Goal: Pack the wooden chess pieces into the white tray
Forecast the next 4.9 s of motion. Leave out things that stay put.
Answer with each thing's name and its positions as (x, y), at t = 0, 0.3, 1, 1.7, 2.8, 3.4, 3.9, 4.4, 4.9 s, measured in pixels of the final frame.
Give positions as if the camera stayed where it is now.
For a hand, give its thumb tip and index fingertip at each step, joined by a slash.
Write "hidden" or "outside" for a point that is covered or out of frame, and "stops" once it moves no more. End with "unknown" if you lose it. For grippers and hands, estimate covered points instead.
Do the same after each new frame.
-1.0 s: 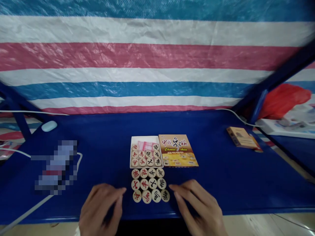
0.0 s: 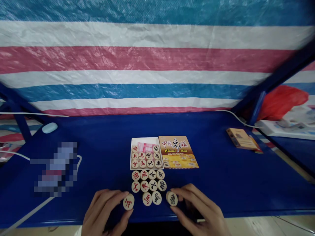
round wooden chess piece, red character: (128, 202) (144, 160) (144, 152) (143, 155) stops
round wooden chess piece, black character: (172, 199) (157, 159) (152, 152) (152, 154) (152, 155) stops
left hand: (124, 201)/(128, 192) (142, 164)/(144, 155) (143, 157)/(145, 149) (145, 160)/(143, 151) (147, 165)/(146, 153) (146, 162)/(146, 153) (145, 161)/(144, 152) stops
right hand: (177, 205)/(172, 193) (162, 166)/(158, 155) (155, 157)/(151, 148) (155, 160)/(152, 150) (154, 160)/(152, 151) (155, 160)/(152, 151) (155, 160)/(152, 151) (154, 164)/(151, 153) (154, 163)/(151, 152)

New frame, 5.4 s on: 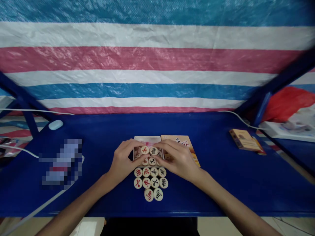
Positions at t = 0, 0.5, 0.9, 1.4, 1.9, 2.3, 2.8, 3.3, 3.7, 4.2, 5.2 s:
round wooden chess piece, red character: (138, 184) (138, 184) (138, 184) (138, 184) (137, 184) (137, 185) (137, 184) (137, 184) (137, 184) (137, 172) (146, 153)
round wooden chess piece, black character: (164, 183) (164, 183) (164, 183) (164, 183) (164, 183) (163, 184) (164, 183) (165, 183) (165, 183) (167, 174) (155, 153)
left hand: (146, 154)/(145, 146) (141, 144)/(143, 142) (138, 144)/(142, 142) (131, 190)/(134, 180) (133, 189)/(137, 181) (133, 187)/(135, 179) (133, 186)/(135, 179) (133, 187)/(135, 178) (134, 187)/(135, 178) (134, 176)/(135, 168) (145, 158)/(146, 150)
right hand: (156, 156)/(154, 147) (154, 148)/(152, 141) (158, 148)/(153, 144) (174, 194)/(167, 184) (171, 193)/(167, 180) (169, 190)/(167, 181) (170, 193)/(163, 179) (169, 192)/(166, 179) (167, 191)/(166, 180) (169, 182)/(167, 170) (156, 160)/(155, 150)

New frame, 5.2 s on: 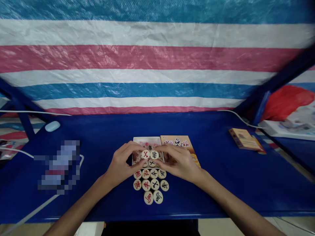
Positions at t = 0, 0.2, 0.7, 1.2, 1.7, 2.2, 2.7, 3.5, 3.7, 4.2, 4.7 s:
round wooden chess piece, red character: (145, 155) (145, 156) (146, 157) (146, 158) (146, 157) (146, 156) (137, 140) stops
round wooden chess piece, black character: (155, 155) (154, 155) (155, 156) (155, 157) (155, 156) (155, 155) (156, 139) stops
left hand: (145, 160)/(145, 152) (145, 160)/(146, 152) (145, 161)/(147, 154) (145, 163)/(147, 154) (145, 162)/(147, 154) (145, 162)/(147, 153) (136, 143)/(136, 138) (137, 144)/(139, 143) (136, 143)/(139, 142) (137, 145)/(139, 146) (136, 145)/(137, 146)
right hand: (156, 162)/(154, 151) (156, 162)/(154, 152) (157, 163)/(154, 153) (157, 163)/(155, 153) (157, 162)/(154, 152) (158, 162)/(155, 151) (158, 143)/(157, 137) (158, 146)/(154, 143) stops

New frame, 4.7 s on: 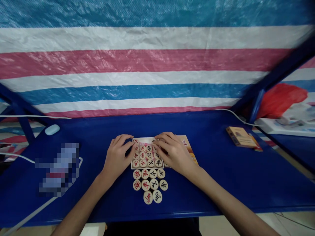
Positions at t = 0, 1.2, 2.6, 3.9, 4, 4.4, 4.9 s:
round wooden chess piece, red character: (137, 186) (137, 186) (134, 193) (147, 152) stops
round wooden chess piece, black character: (163, 185) (163, 185) (168, 190) (155, 151) stops
left hand: (135, 145)/(136, 147) (136, 146)/(139, 139) (131, 197)/(134, 188) (143, 156)/(148, 147) (143, 157)/(149, 147) (145, 156)/(148, 148) (145, 156)/(146, 149)
right hand: (157, 147)/(152, 144) (161, 148)/(151, 138) (171, 199)/(169, 186) (158, 157)/(151, 146) (158, 157)/(151, 146) (157, 158)/(153, 146) (156, 158)/(153, 147)

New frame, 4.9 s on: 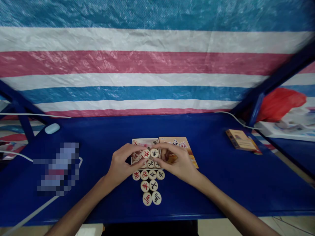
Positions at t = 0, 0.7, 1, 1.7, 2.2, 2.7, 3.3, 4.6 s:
round wooden chess piece, red character: (146, 153) (146, 154) (145, 154) (140, 142) stops
round wooden chess piece, black character: (155, 153) (155, 153) (154, 154) (157, 141) (151, 141) (149, 143) stops
left hand: (145, 158)/(146, 150) (145, 158)/(146, 150) (145, 158)/(146, 150) (140, 145)/(141, 140) (139, 145)/(141, 140) (138, 144)/(141, 143) (130, 165)/(133, 163) (131, 180)/(129, 173)
right hand: (155, 160)/(153, 149) (156, 160)/(153, 150) (156, 160)/(153, 150) (158, 146)/(155, 138) (153, 144)/(150, 139) (153, 144)/(152, 146) (170, 169)/(164, 165) (167, 182)/(167, 172)

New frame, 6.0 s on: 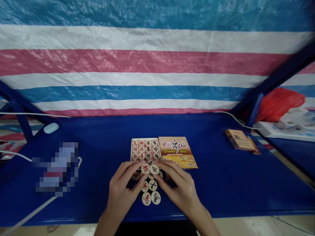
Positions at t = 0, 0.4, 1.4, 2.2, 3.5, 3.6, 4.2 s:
round wooden chess piece, red character: (145, 168) (145, 170) (144, 169) (144, 168) (135, 164) stops
round wooden chess piece, black character: (155, 169) (155, 169) (153, 167) (153, 167) (158, 164) stops
left hand: (142, 174)/(146, 163) (143, 175)/(145, 167) (143, 174)/(144, 166) (141, 174)/(143, 164) (131, 164)/(133, 154) stops
right hand: (159, 176)/(155, 164) (159, 175)/(156, 165) (157, 173)/(155, 163) (157, 173)/(153, 162) (170, 163)/(165, 151) (169, 163)/(164, 152) (170, 163)/(165, 156)

